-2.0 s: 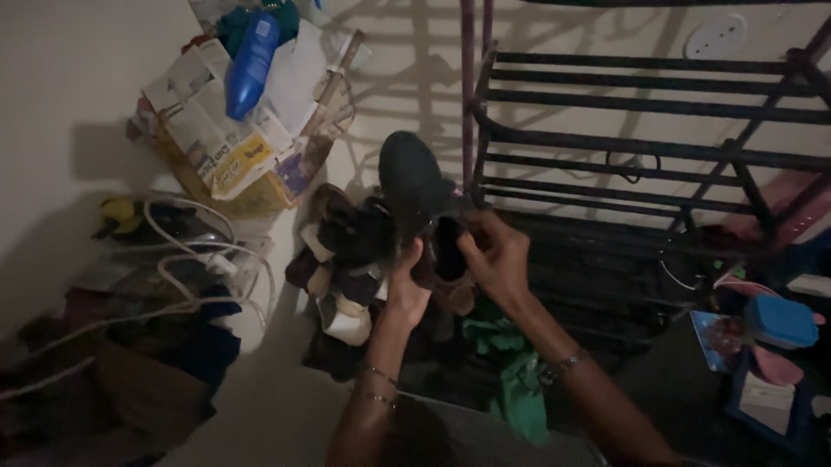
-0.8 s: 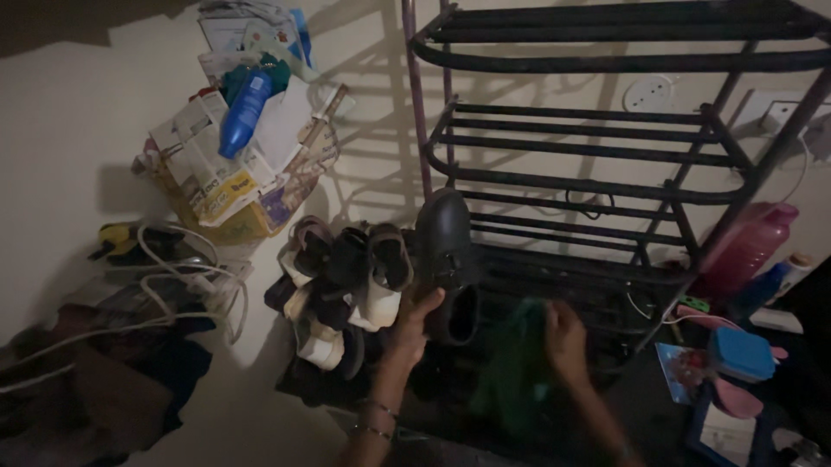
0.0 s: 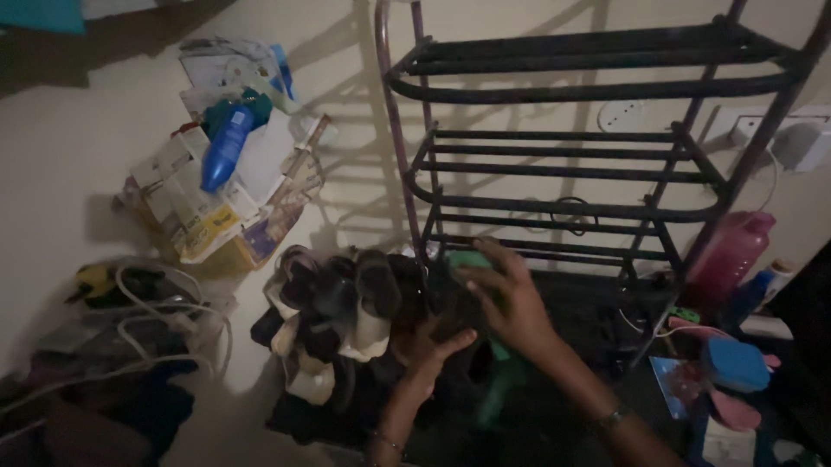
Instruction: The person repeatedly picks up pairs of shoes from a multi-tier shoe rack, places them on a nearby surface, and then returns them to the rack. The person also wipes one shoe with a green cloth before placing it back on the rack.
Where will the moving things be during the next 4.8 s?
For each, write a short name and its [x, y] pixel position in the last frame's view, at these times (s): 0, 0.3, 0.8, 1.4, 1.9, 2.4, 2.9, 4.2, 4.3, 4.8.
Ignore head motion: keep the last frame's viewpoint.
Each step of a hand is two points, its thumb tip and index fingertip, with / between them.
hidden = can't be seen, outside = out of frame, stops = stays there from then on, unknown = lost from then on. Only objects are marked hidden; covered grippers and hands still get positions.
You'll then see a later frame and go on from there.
black shoe: [457, 311] [478, 318] [464, 309] [427, 271] [437, 271] [440, 278] [442, 282] [420, 281] [424, 277] [406, 267]
green cloth: [493, 337] [519, 316] [503, 328] [473, 388] [463, 389] [495, 388] [477, 386] [501, 357] [502, 352] [458, 354]
left hand: [469, 334]/[464, 314] [466, 336]/[467, 318] [443, 319]/[465, 321] [404, 290]/[426, 288] [418, 290]/[439, 291] [408, 288]/[439, 277] [410, 296]/[436, 289] [385, 277]/[407, 268] [396, 273]/[404, 272] [372, 272]/[403, 254]
right hand: [474, 285]/[465, 263] [511, 264]/[503, 249] [503, 285]/[493, 261] [478, 340]/[478, 322] [471, 371]/[455, 351] [490, 305]/[489, 291] [490, 294]/[488, 277] [505, 311]/[525, 288] [516, 309]/[532, 284] [464, 328]/[453, 302]

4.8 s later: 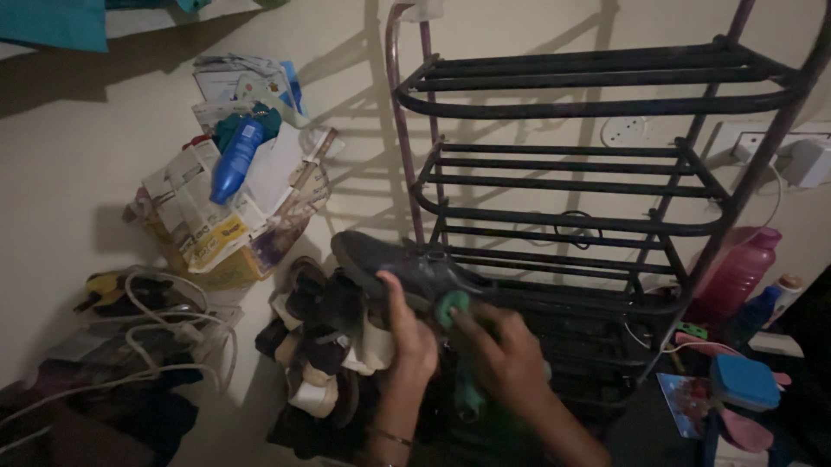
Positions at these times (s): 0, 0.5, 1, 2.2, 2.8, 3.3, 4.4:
black shoe: [413, 276] [428, 288] [443, 289] [496, 276] [618, 204] [731, 129] outside
green cloth: [464, 363] [491, 356] [472, 401] [530, 384] stops
left hand: [379, 280]/[410, 264] [385, 281]/[421, 265] [386, 277]/[429, 268] [446, 245]/[509, 247] [584, 216]/[536, 164] [761, 241]/[701, 124] [789, 42]/[774, 49]
right hand: [470, 338]/[460, 311] [506, 313]/[506, 295] [508, 318]/[505, 299] [539, 363]/[557, 277] [610, 319]/[677, 257] [725, 245]/[805, 163] [787, 73]/outside

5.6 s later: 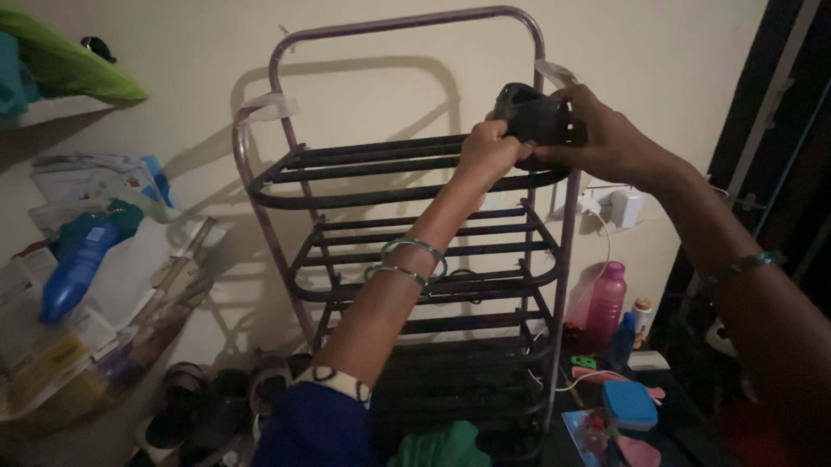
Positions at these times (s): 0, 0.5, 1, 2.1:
left hand: [530, 146]/[519, 156] [534, 145]/[519, 141] [534, 152]/[523, 145] [376, 374]/[374, 353]
right hand: [544, 154]/[554, 107] [545, 152]/[554, 102] [550, 161]/[562, 100] [384, 382]/[374, 354]

